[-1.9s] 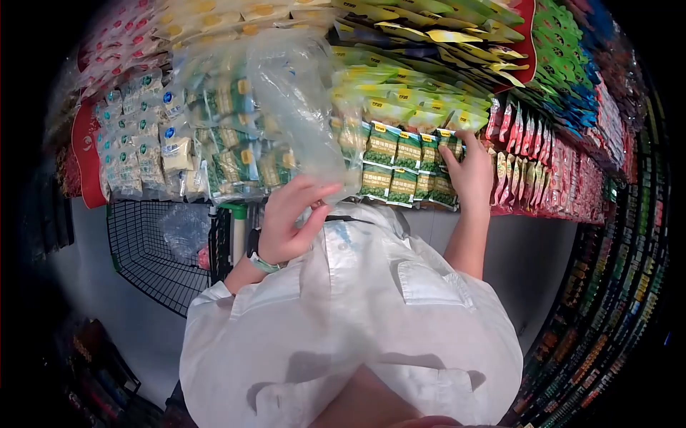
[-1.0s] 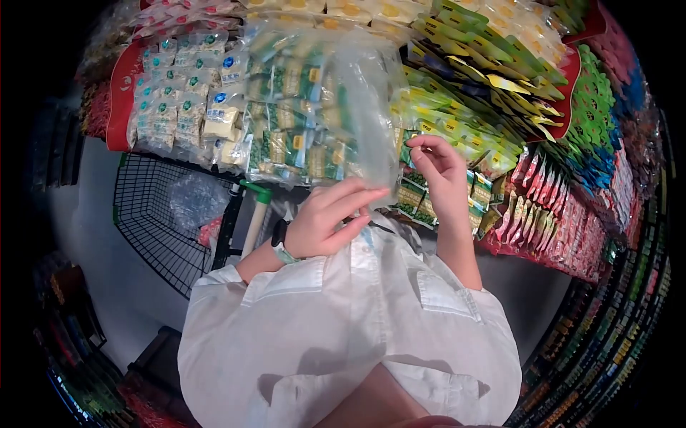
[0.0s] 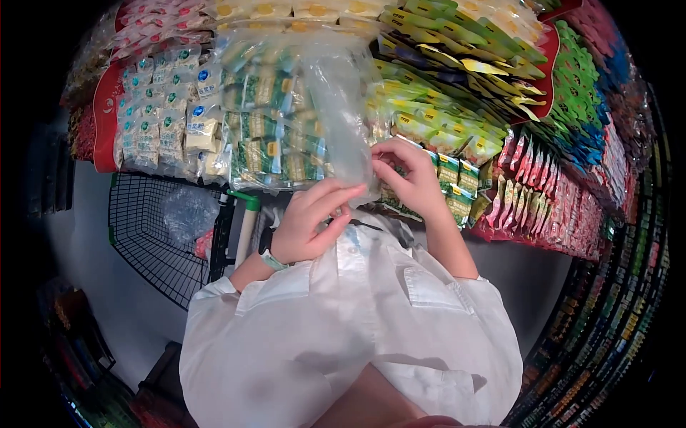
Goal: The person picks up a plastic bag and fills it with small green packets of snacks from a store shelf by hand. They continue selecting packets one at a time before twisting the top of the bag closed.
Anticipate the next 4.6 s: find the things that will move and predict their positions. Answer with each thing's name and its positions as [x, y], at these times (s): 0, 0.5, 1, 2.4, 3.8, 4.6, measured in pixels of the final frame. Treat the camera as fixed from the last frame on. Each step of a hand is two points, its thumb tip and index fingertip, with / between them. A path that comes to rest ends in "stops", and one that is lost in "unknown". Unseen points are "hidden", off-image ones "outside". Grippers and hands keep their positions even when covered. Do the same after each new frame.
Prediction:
clear plastic bag: [303, 112] [313, 114] [307, 112] [294, 111] [309, 114] [320, 106]
small green snack packet: hidden [459, 204] [475, 191] [339, 57] hidden hidden
left hand: [341, 216]/[361, 189] [339, 213]/[359, 186] [344, 214]/[365, 187] [340, 220]/[354, 176] [329, 216]/[338, 169] [311, 204]/[296, 168]
right hand: [375, 164]/[373, 151] [455, 215]/[465, 184] [472, 195]/[480, 187] [326, 59]/[343, 45] [384, 89]/[390, 86] [406, 165]/[420, 149]

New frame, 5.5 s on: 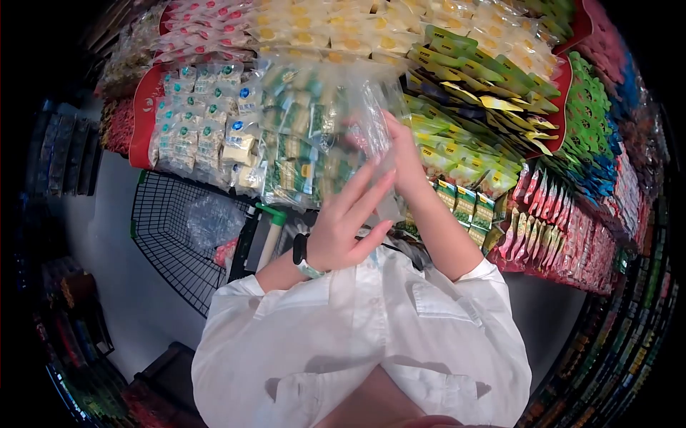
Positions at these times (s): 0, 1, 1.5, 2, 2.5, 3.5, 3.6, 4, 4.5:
clear plastic bag: [330, 134] [382, 153] [368, 150] [350, 144] [321, 137] [326, 142] [335, 143] [348, 141] [347, 145]
left hand: [384, 224]/[390, 174] [376, 217]/[346, 176] [402, 225]/[397, 183] [401, 237]/[411, 190] [393, 253]/[418, 206] [359, 239]/[364, 190] [346, 230]/[345, 187] [317, 206]/[289, 163] [337, 220]/[320, 176]
right hand: [355, 140]/[349, 125] [411, 200]/[420, 175] [404, 200]/[412, 181] [410, 187]/[418, 179] [395, 162]/[394, 149] [402, 157]/[398, 150] [425, 176]/[427, 164] [398, 224]/[411, 195] [442, 209]/[452, 183]

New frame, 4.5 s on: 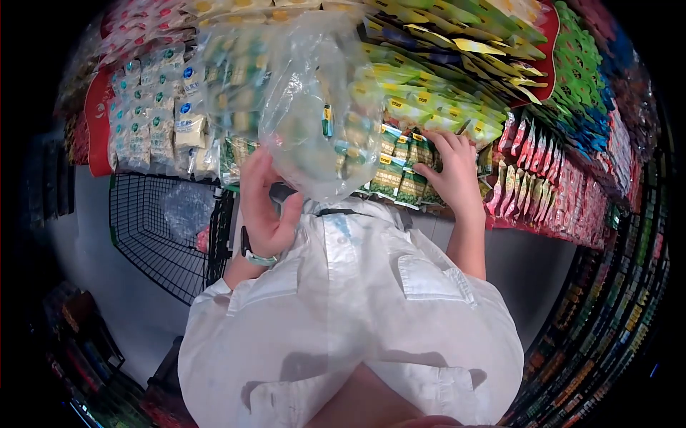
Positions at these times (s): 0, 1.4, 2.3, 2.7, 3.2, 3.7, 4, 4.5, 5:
clear plastic bag: [295, 107] [268, 111] [271, 114] [273, 119] [281, 118] [292, 117] [293, 117] [284, 116] [275, 115]
small green snack packet: [427, 152] [360, 110] [235, 130] hidden hidden hidden hidden hidden hidden
small green snack packet: hidden hidden hidden hidden hidden [438, 159] [438, 159] [427, 166] [384, 115]
left hand: [296, 194]/[266, 148] [330, 209]/[318, 158] [361, 244]/[390, 199] [379, 254]/[417, 215] [372, 245]/[404, 201] [308, 210]/[295, 165] [319, 211]/[325, 174] [327, 218]/[332, 174] [336, 237]/[331, 187]
right hand: [420, 166]/[429, 136] [372, 112]/[368, 98] [248, 140]/[241, 122] [245, 141]/[236, 126] [275, 125]/[268, 113] [418, 207]/[426, 171] [413, 204]/[423, 169] [423, 171]/[430, 157] [398, 114]/[407, 95]

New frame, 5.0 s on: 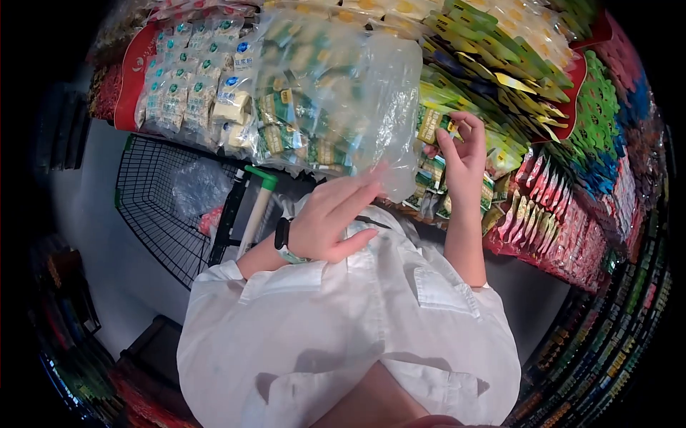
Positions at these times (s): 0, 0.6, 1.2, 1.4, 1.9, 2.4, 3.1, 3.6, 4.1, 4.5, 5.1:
clear plastic bag: [339, 103] [353, 106] [372, 104] [371, 110] [383, 129] [391, 130] [375, 133] [382, 125] [366, 125] [360, 121] [366, 113]
small green snack packet: hidden hidden hidden hidden hidden hidden [470, 182] [476, 169] [395, 150] [374, 139] [374, 143]
left hand: [368, 230]/[382, 178] [375, 239]/[409, 197] [383, 231]/[414, 200] [368, 223]/[380, 191] [319, 159]/[294, 174] [301, 122]/[306, 124] [302, 155]/[300, 101] [323, 168]/[330, 126] [337, 191]/[343, 145] [333, 189]/[347, 145] [345, 184]/[354, 137]
right hand: [440, 129]/[450, 114] [396, 157]/[390, 143] [425, 174]/[426, 149] [424, 223]/[428, 184] [422, 213]/[435, 210] [420, 221]/[436, 205] [465, 193]/[479, 171] [484, 176]/[492, 168] [404, 167]/[406, 159] [387, 156]/[382, 147] [389, 158]/[393, 147]

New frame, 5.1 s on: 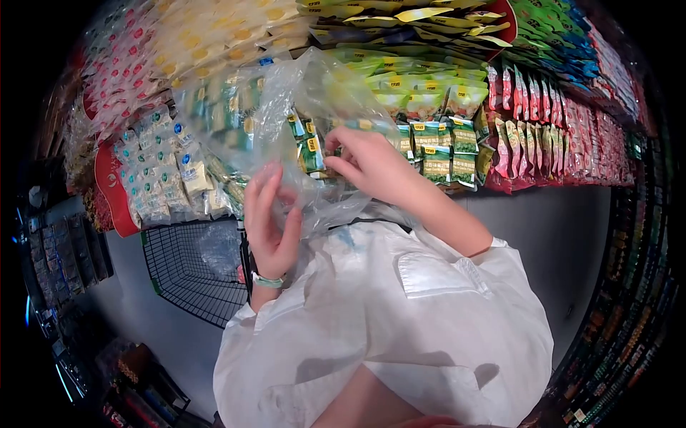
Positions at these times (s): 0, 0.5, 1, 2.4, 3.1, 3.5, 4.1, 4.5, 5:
clear plastic bag: [279, 139] [290, 140] [285, 142] [264, 138] [284, 132] [309, 128] [316, 132] [306, 126] [284, 131]
small green snack packet: hidden [476, 132] [467, 131] [276, 118] hidden hidden hidden hidden hidden
small green snack packet: hidden hidden hidden hidden hidden [463, 128] [463, 128] [463, 100] [316, 120]
left hand: [297, 208]/[278, 167] [290, 210]/[264, 169] [286, 209]/[259, 169] [310, 223]/[305, 180] [302, 212]/[287, 172] [295, 197]/[255, 167] [303, 204]/[256, 180] [299, 194]/[277, 160] [299, 204]/[282, 164]
right hand: [332, 160]/[332, 148] [477, 122]/[479, 113] [480, 117]/[478, 111] [281, 119]/[282, 103] [411, 127]/[414, 122] [463, 138]/[466, 114] [456, 135]/[457, 106] [472, 102]/[482, 94] [333, 117]/[327, 110]

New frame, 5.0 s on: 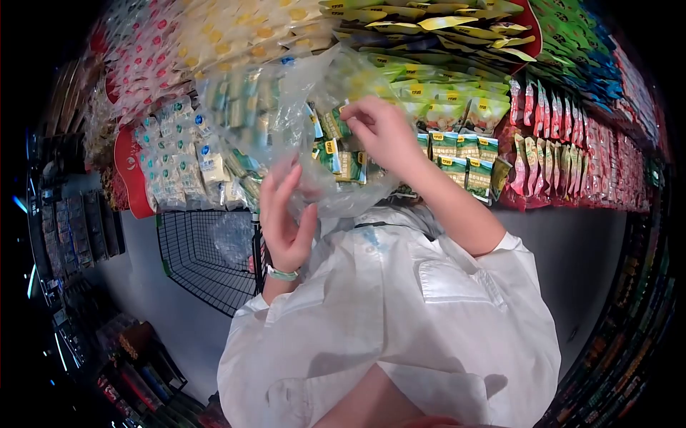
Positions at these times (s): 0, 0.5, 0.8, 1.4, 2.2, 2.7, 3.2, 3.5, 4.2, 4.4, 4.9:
clear plastic bag: [300, 134] [299, 134] [302, 135] [314, 134] [298, 143] [278, 147] [271, 145] [271, 140] [277, 142] [295, 137] [309, 135]
small green snack packet: hidden hidden hidden [451, 174] [452, 147] [335, 108] hidden hidden hidden hidden hidden
left hand: [311, 205]/[296, 165] [317, 206]/[303, 164] [317, 203]/[303, 160] [309, 206]/[283, 161] [302, 216]/[280, 174] [333, 222]/[327, 172] [333, 221]/[331, 169] [331, 219]/[329, 167] [326, 209]/[312, 158] [318, 207]/[285, 156] [290, 201]/[232, 156]
right hand: [351, 121]/[346, 114] [342, 119]/[339, 104] [386, 135]/[390, 128] [453, 188]/[456, 157] [451, 156]/[462, 135] [321, 111]/[323, 101] [323, 92]/[324, 83] [311, 91]/[312, 75] [335, 108]/[323, 95] [418, 134]/[410, 127] [408, 187]/[412, 151]

